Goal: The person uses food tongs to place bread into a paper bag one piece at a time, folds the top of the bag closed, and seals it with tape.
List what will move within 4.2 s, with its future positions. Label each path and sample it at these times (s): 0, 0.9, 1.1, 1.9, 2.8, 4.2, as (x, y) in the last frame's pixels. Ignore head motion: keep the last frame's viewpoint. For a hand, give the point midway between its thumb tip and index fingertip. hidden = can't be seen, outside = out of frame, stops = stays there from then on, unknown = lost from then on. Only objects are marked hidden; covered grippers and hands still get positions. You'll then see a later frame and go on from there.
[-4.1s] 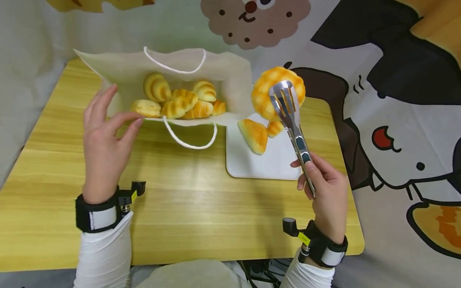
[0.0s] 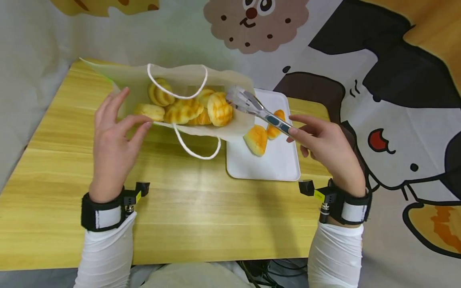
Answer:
metal food tongs: (264, 114) (301, 130) (298, 140) (289, 170) (281, 170) (271, 170)
right hand: (293, 124) (318, 146) (314, 155) (301, 179) (293, 180) (283, 183)

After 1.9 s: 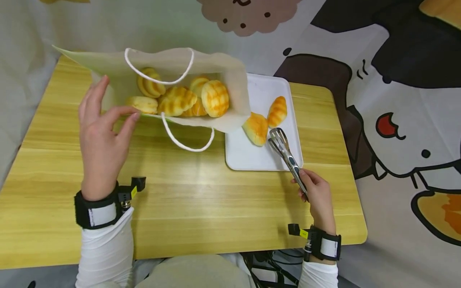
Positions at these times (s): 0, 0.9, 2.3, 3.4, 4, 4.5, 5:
green paper bag: (166, 86) (167, 91) (166, 91) (164, 67) (162, 70) (159, 71) (158, 70)
metal food tongs: (290, 162) (282, 162) (271, 162) (278, 163) (294, 159) (316, 140) (298, 123)
triangular bread: (256, 129) (256, 129) (253, 125) (254, 124) (270, 110) (287, 79) (245, 57)
left hand: (135, 114) (138, 115) (138, 113) (134, 104) stops
right hand: (302, 171) (295, 172) (284, 175) (291, 179) (307, 178) (331, 166) (320, 148)

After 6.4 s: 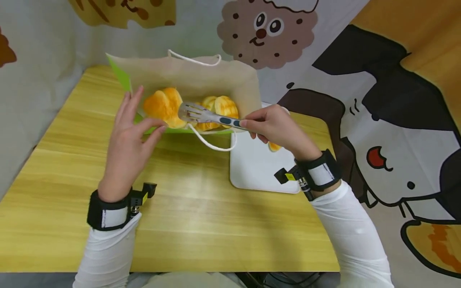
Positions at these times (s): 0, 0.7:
metal food tongs: (216, 119) (246, 108)
triangular bread: (165, 106) (175, 108)
right hand: (245, 127) (272, 122)

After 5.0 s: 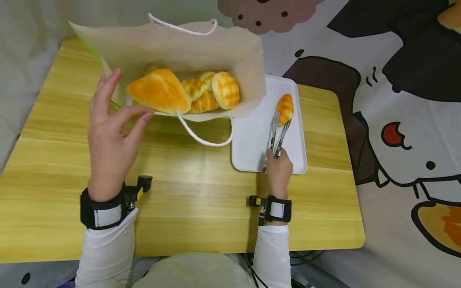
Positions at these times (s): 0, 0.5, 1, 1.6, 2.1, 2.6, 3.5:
metal food tongs: (278, 137) (282, 138) (290, 138) (300, 140) (318, 137) (329, 136) (298, 147)
small striped croissant roll: (285, 110) (286, 109) (291, 109) (303, 103) (323, 84) (328, 59) (257, 81)
right hand: (276, 149) (280, 153) (290, 154) (299, 157) (317, 162) (330, 168) (317, 173)

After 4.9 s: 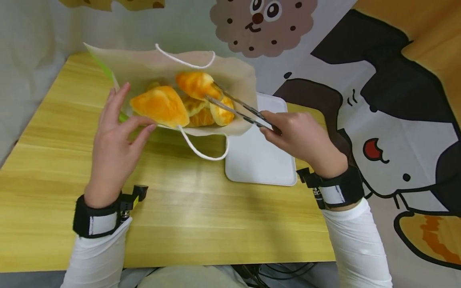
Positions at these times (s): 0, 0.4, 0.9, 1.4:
metal food tongs: (243, 110) (240, 116) (242, 118) (244, 120)
small striped croissant roll: (198, 86) (197, 94) (205, 96) (205, 96)

